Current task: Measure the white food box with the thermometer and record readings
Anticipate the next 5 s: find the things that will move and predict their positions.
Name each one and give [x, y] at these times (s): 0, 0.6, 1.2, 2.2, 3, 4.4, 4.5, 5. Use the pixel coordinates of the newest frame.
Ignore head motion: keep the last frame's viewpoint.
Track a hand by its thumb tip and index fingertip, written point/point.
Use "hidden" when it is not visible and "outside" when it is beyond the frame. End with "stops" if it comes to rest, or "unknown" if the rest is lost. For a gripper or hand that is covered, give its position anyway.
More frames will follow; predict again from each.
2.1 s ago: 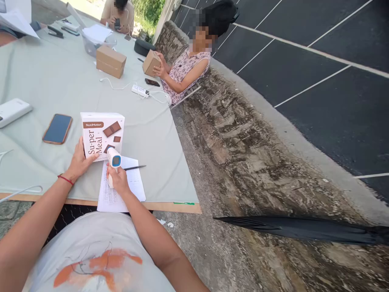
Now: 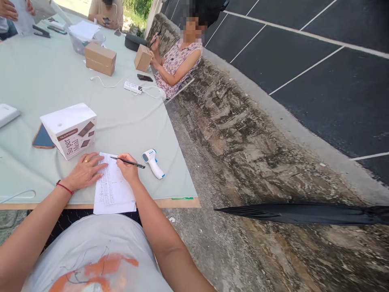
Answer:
black pen: [128, 162] [126, 163] [127, 163] [127, 165] [129, 165] [131, 166] [130, 165] [119, 168]
left hand: [103, 173]/[108, 167] [103, 173]/[108, 167] [103, 173]/[107, 167] [103, 173]/[107, 166] [103, 173]/[106, 166] [96, 166]/[98, 164] [88, 161]/[87, 157] [76, 149]/[48, 135]
right hand: [119, 160]/[119, 160] [118, 162]/[118, 164] [118, 163]/[118, 164] [118, 163]/[118, 165] [119, 164]/[119, 165] [122, 160]/[120, 159] [124, 160]/[120, 155] [143, 164]/[142, 154]

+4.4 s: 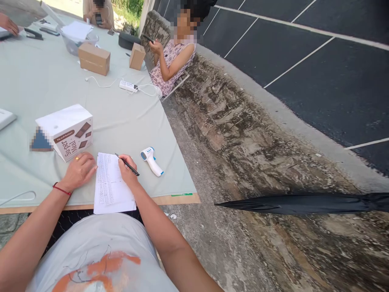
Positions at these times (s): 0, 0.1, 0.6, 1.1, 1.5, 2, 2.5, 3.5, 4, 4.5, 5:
white Super Meal food box: [66, 132] [66, 132] [70, 132] [86, 143] [85, 142] [86, 142] [85, 143] [66, 133] stops
white and blue infrared thermometer: [151, 161] [151, 161] [152, 160] [128, 162] [100, 163] [101, 165] [102, 165] [151, 157] [151, 161] stops
black pen: [128, 165] [127, 164] [116, 167] [116, 167] [116, 167] [116, 167] [116, 167] [116, 167] [112, 164] [125, 164] [118, 165]
left hand: [95, 167]/[97, 164] [87, 162]/[86, 158] [75, 151]/[46, 138] [79, 153]/[73, 148] [80, 152]/[76, 147] [80, 152]/[76, 146] [82, 155]/[74, 147] [70, 154]/[46, 141] [93, 167]/[98, 162] [98, 172]/[103, 167] [98, 172]/[103, 167]
right hand: [121, 160]/[119, 159] [123, 159]/[119, 155] [142, 163]/[141, 153] unknown

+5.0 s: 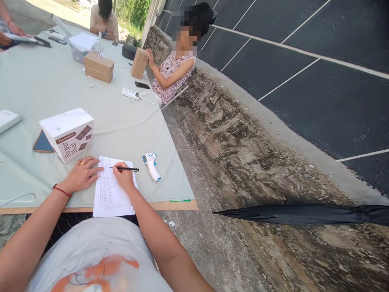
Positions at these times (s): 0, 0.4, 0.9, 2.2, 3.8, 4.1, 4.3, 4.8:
white Super Meal food box: [68, 135] [68, 135] [68, 135] [68, 135] [68, 134] [69, 138] [79, 143] [90, 148]
black pen: [125, 168] [124, 169] [124, 168] [125, 168] [122, 175] [122, 176] [122, 175] [119, 173]
left hand: [99, 175]/[103, 171] [99, 175]/[103, 170] [99, 175]/[103, 170] [99, 176]/[103, 170] [74, 154]/[51, 140] [75, 155]/[59, 147] [80, 157]/[71, 150] [87, 159]/[79, 149]
right hand: [114, 168]/[115, 169] [114, 168]/[115, 169] [115, 168]/[115, 169] [116, 168]/[116, 169] [124, 169]/[116, 165] [124, 169]/[116, 165] [125, 169]/[117, 164] [144, 167]/[152, 160]

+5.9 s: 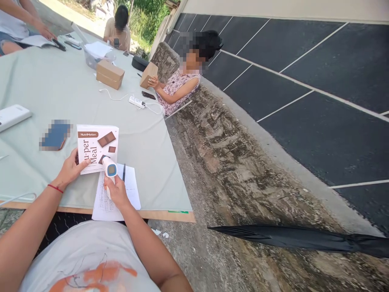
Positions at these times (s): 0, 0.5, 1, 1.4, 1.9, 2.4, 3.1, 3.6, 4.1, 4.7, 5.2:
white Super Meal food box: [98, 148] [97, 148] [97, 149] [83, 139] [72, 135] stops
white and blue infrared thermometer: [111, 171] [110, 172] [107, 176] [134, 170] [146, 172] [150, 176] stops
black pen: [124, 174] [124, 174] [124, 174] [124, 174] [124, 174] [128, 179] [135, 174] [129, 174] stops
left hand: [91, 159]/[85, 148] [92, 160]/[86, 149] [92, 162]/[84, 150] [82, 155]/[66, 143] [80, 159]/[67, 146] [102, 184]/[108, 173] [103, 184]/[107, 174] unknown
right hand: [105, 176]/[105, 181] [104, 177]/[105, 180] [101, 182]/[103, 180] [127, 176]/[128, 173] [143, 176]/[147, 172] [121, 174]/[121, 166] [120, 170]/[118, 168] [115, 173]/[113, 172] stops

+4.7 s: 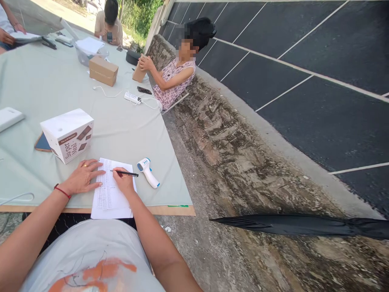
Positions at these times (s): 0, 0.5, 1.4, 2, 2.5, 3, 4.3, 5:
white Super Meal food box: [69, 135] [69, 135] [69, 135] [69, 135] [70, 136] [75, 142] [90, 148] [89, 147]
white and blue infrared thermometer: [148, 173] [148, 173] [148, 173] [148, 173] [148, 173] [148, 173] [109, 172] [106, 169]
black pen: [125, 173] [125, 173] [126, 173] [130, 174] [126, 178] [119, 180] [120, 173] [120, 173]
left hand: [102, 184]/[105, 174] [102, 184]/[105, 174] [102, 184]/[105, 174] [98, 175]/[98, 170] [77, 154]/[56, 139] [76, 155]/[65, 149] [81, 156]/[80, 149] [81, 157]/[80, 149]
right hand: [114, 172]/[112, 171] [115, 172]/[113, 171] [116, 172]/[113, 171] [119, 170]/[117, 168] [121, 169]/[117, 163] [126, 176]/[119, 167] [103, 178]/[105, 184] [100, 175]/[99, 180]

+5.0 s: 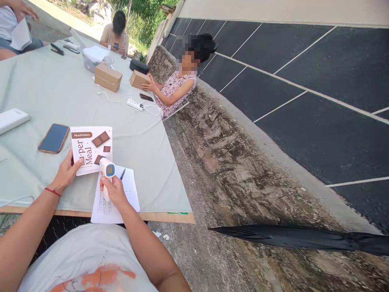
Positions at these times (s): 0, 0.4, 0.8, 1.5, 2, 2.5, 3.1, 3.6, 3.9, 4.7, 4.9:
white Super Meal food box: [92, 150] [91, 150] [92, 150] [94, 149] [78, 138] stops
white and blue infrared thermometer: [108, 173] [105, 174] [106, 173] [108, 175] [122, 173] [140, 172] [145, 177] stops
black pen: [122, 176] [122, 176] [122, 176] [122, 176] [122, 176] [122, 176] [121, 183] [125, 166] [123, 166] [127, 173] [127, 174]
left hand: [83, 159]/[82, 151] [84, 159]/[83, 151] [84, 159]/[82, 151] [86, 164]/[78, 150] [77, 158]/[58, 142] [98, 178]/[101, 169] [99, 181]/[101, 173] stops
right hand: [101, 178]/[100, 183] [99, 177]/[98, 183] [99, 177]/[99, 184] [103, 181]/[102, 184] [114, 181]/[115, 180] [137, 178]/[141, 172] [118, 175]/[124, 181] [125, 168]/[128, 169] [125, 170]/[122, 167] [119, 172]/[119, 172] [118, 172]/[119, 172]

